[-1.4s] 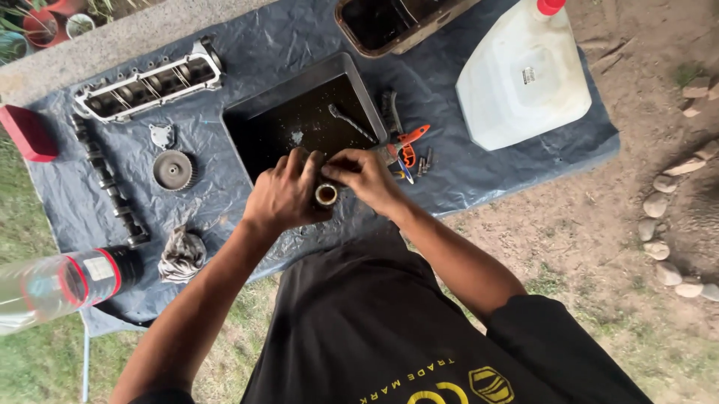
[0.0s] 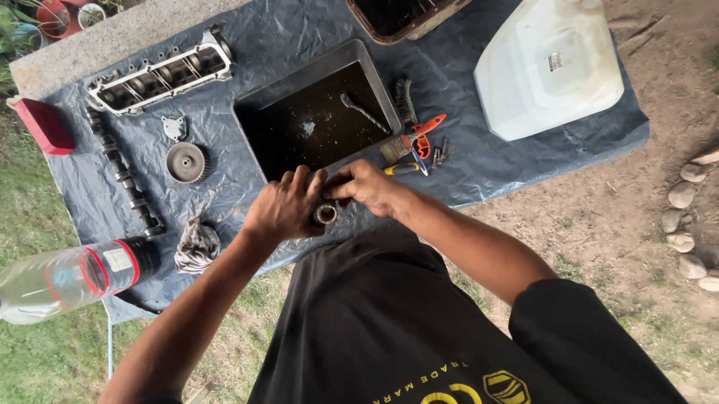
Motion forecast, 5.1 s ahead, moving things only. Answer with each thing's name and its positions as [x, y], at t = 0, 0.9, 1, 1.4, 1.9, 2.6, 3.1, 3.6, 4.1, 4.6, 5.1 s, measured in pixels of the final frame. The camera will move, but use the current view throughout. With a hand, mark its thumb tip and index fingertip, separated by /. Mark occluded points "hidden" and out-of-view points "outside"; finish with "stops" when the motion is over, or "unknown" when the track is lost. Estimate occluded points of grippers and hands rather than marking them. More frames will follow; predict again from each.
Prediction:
metal engine housing with pipe outlets: [321, 205] [269, 230] [271, 228] [279, 225] [282, 222] [281, 220] [250, 219] [207, 211] [204, 243] [235, 223] [245, 215]
ratchet wrench with yellow and black handle: [388, 172] [326, 192] [306, 192] [287, 197] [277, 203] [270, 181] [225, 174] [221, 205] [213, 186] [259, 199] [287, 185]
left hand: [328, 229]/[320, 171] [289, 236]/[259, 203] [291, 235]/[259, 204] [300, 232]/[256, 209] [304, 224]/[261, 208] [299, 222]/[259, 206] [275, 226]/[227, 197] [235, 229]/[168, 188] [223, 264]/[171, 207] [238, 237]/[213, 189] [239, 222]/[232, 188]
right hand: [320, 195]/[323, 190] [334, 200]/[314, 182] [310, 205]/[289, 184] [270, 223]/[256, 209] [272, 225]/[261, 211] [273, 219]/[252, 216] [239, 216]/[214, 210] [200, 211]/[169, 192] [205, 197]/[193, 195] [225, 218]/[225, 206] [257, 210]/[254, 199]

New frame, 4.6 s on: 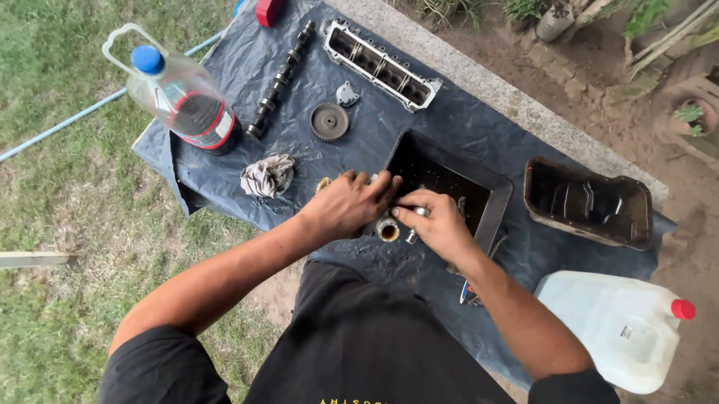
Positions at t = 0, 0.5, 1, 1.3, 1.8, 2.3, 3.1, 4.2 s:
metal engine housing with pipe outlets: [373, 213] [384, 216] [387, 215] [395, 216] [389, 217] [392, 223] [391, 230] [410, 220]
ratchet wrench with yellow and black handle: [429, 227] [435, 232] [440, 238] [450, 237] [441, 241] [445, 245] [442, 250] [451, 246]
left hand: [359, 221]/[393, 183] [373, 214]/[399, 194] [380, 205]/[401, 190] [390, 204]/[412, 193] [373, 213]/[400, 200] [382, 214]/[404, 205] [394, 222]/[401, 212] [417, 211]/[419, 199]
right hand: [394, 212]/[396, 203] [399, 223]/[400, 213] [405, 217]/[406, 212] [412, 222]/[413, 211] [410, 232]/[409, 221] [412, 234]/[410, 226] [412, 242]/[409, 233] [427, 230]/[425, 224]

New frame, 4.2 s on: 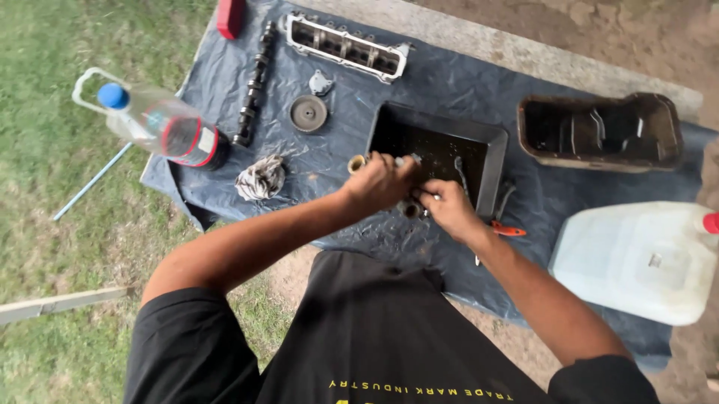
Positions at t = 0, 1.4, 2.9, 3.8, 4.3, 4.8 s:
metal engine housing with pipe outlets: [395, 192] [416, 225] [432, 213] [447, 174] [468, 157] [457, 168]
ratchet wrench with yellow and black handle: [443, 209] [451, 241] [465, 247] [480, 204] [505, 193] [498, 202]
left hand: [400, 181]/[400, 169] [405, 223]/[425, 206] [431, 212]/[452, 191] [449, 155]/[473, 125] [472, 128]/[495, 94] [463, 146]/[494, 128]
right hand: [415, 198]/[412, 192] [432, 228]/[431, 226] [448, 212]/[450, 208] [459, 163]/[463, 156] [479, 141]/[489, 126] [473, 165]/[478, 157]

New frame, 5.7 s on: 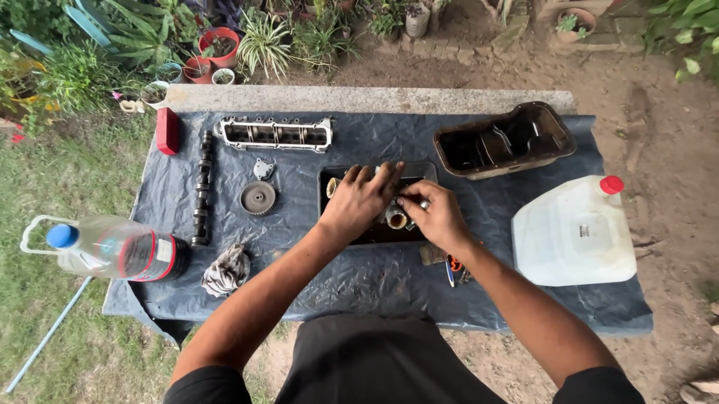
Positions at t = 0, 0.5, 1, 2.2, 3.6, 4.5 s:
metal engine housing with pipe outlets: [384, 206] [387, 207] [395, 205] [397, 200] [370, 215] [380, 241]
ratchet wrench with yellow and black handle: [431, 218] [436, 215] [442, 222] [446, 215] [426, 222] [434, 244]
left hand: [385, 191]/[398, 168] [386, 191]/[402, 167] [396, 188]/[413, 168] [400, 179]/[416, 164] [368, 204]/[378, 188] [380, 231]/[393, 211]
right hand: [398, 200]/[399, 195] [401, 202]/[401, 194] [408, 200]/[410, 190] [414, 195]/[416, 186] [382, 209]/[385, 200] [397, 238]/[399, 230]

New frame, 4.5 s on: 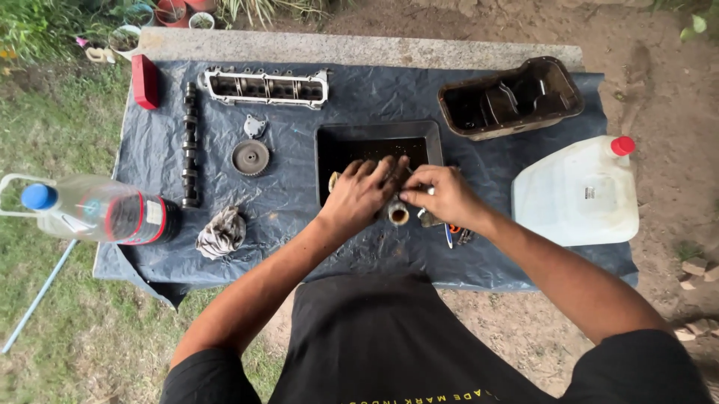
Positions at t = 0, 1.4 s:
metal engine housing with pipe outlets: [384, 202] [362, 237]
ratchet wrench with yellow and black handle: [440, 204] [500, 251]
left hand: [384, 192]/[399, 170] [362, 263]/[371, 199]
right hand: [402, 199]/[403, 191] [484, 228]/[490, 245]

